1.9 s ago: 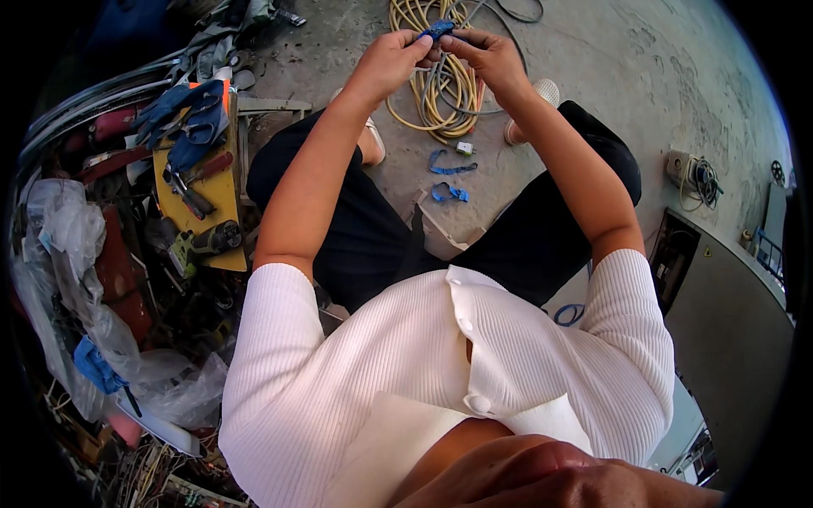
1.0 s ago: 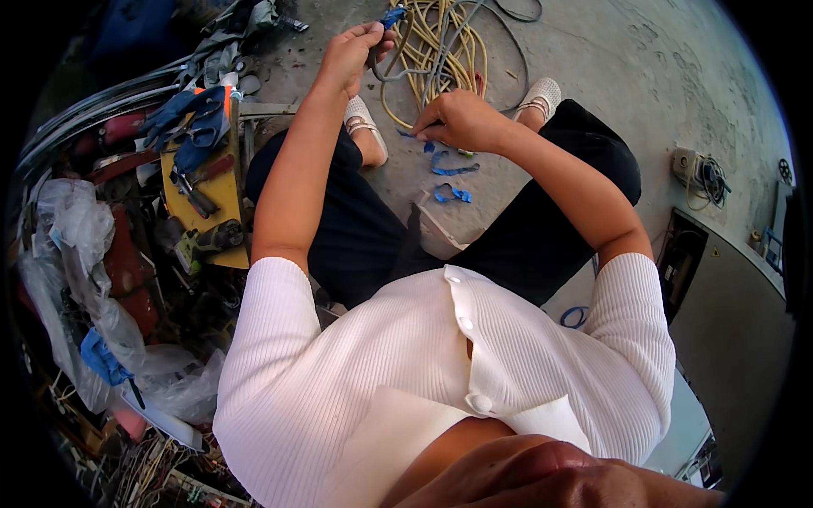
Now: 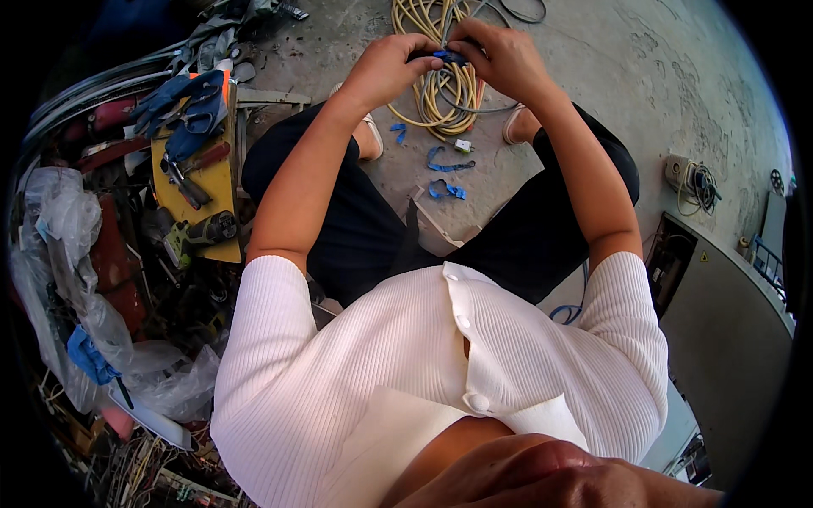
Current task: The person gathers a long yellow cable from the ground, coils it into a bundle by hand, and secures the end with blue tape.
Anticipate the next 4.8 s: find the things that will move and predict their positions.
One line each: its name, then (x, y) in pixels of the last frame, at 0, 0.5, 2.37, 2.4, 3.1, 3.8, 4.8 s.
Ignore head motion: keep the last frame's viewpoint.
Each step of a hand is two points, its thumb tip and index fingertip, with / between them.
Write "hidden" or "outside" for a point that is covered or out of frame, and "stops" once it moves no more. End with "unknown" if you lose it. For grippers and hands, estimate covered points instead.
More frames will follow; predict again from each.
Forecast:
long yellow cable with grey spliced end: (445, 91) (446, 91) (432, 53) (432, 53) (436, 75) (439, 81) (434, 89)
long strip of blue tape: (447, 56) (459, 54) (391, 4) (391, 5) (414, 13) (430, 29) (439, 36)
left hand: (438, 64)/(435, 53) (447, 64)/(452, 45) (390, 19)/(394, 15) (389, 19)/(394, 15) (398, 22)/(417, 22) (439, 44)/(428, 33) (423, 24)/(425, 24)
right hand: (457, 47)/(459, 41) (470, 29)/(468, 39) (434, 141)/(446, 137) (434, 146)/(445, 142) (444, 36)/(435, 37) (459, 20)/(446, 27) (426, 53)/(435, 38)

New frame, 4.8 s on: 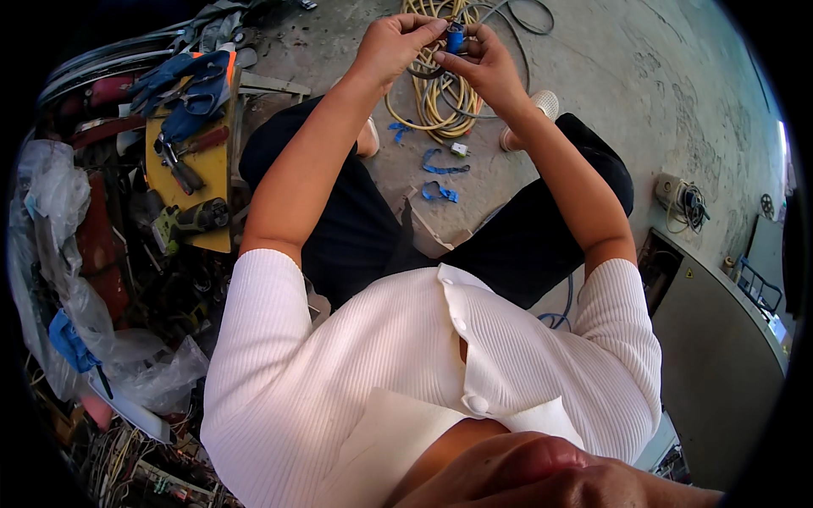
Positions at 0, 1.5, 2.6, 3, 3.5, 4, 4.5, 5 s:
long yellow cable with grey spliced end: (443, 91) (451, 84) (453, 96) (445, 82) (447, 82) (456, 89) (460, 83) (460, 83)
long strip of blue tape: (455, 39) (454, 24) (475, 65) (439, 18) (450, 19) (488, 29) (491, 17) (468, 11)
left hand: (441, 25)/(442, 26) (449, 36)/(448, 30) (461, 72)/(460, 52) (427, 28)/(436, 29) (434, 34)/(434, 24) (457, 57)/(465, 38) (452, 50)/(454, 42) (445, 44)/(447, 37)
right hand: (440, 55)/(449, 41) (469, 32)/(463, 32) (469, 43)/(470, 46) (472, 26)/(452, 35) (463, 36)/(460, 35) (490, 16)/(492, 21) (504, 2)/(500, 4) (488, 10)/(475, 13)

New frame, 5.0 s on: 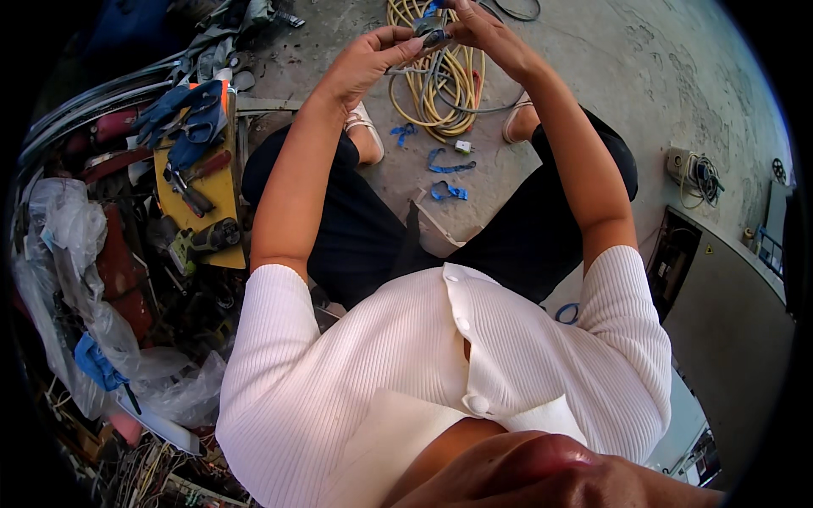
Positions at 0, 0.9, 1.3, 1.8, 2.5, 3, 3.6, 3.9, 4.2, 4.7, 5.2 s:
long yellow cable with grey spliced end: (443, 81) (444, 90) (433, 86) (429, 88) (431, 67) (434, 68) (436, 61) (429, 82) (432, 82) (436, 81) (438, 79)
long strip of blue tape: (434, 9) (450, 50) (410, 42) (421, 48) (440, 154) (469, 193) (451, 167) stops
left hand: (420, 45)/(422, 37) (430, 65)/(429, 50) (398, 40)/(402, 53) (404, 33)/(408, 32) (382, 31)/(393, 22) (390, 38)/(394, 20) (396, 54)/(409, 33) (399, 54)/(407, 32) (397, 49)/(398, 30) (404, 40)/(402, 20) (429, 46)/(423, 30)
right hand: (459, 3)/(449, 9) (447, 39)/(445, 43) (448, 33)/(438, 42) (428, 47)/(435, 56) (451, 155)/(461, 153) (455, 200)/(463, 184) (429, 115)/(430, 96) (426, 47)/(428, 15) (434, 38)/(431, 25) (443, 16)/(438, 28) (456, 4)/(450, 16)

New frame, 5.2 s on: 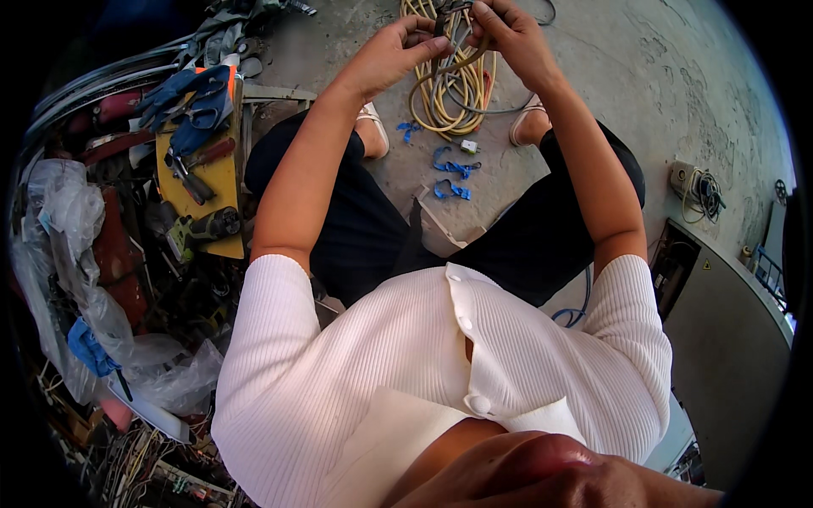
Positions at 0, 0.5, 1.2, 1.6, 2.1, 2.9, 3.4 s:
left hand: (445, 45)/(440, 28) (420, 37)/(420, 18) (432, 27)/(423, 21) (413, 11)/(400, 14) (424, 27)/(427, 30) (430, 21)/(443, 54) (423, 19)/(442, 29)
right hand: (476, 4)/(469, 16) (484, 30)/(482, 10) (453, 55)/(451, 44) (439, 45)/(441, 44) (459, 21)/(457, 20) (465, 25)/(461, 19) (475, 22)/(471, 14)

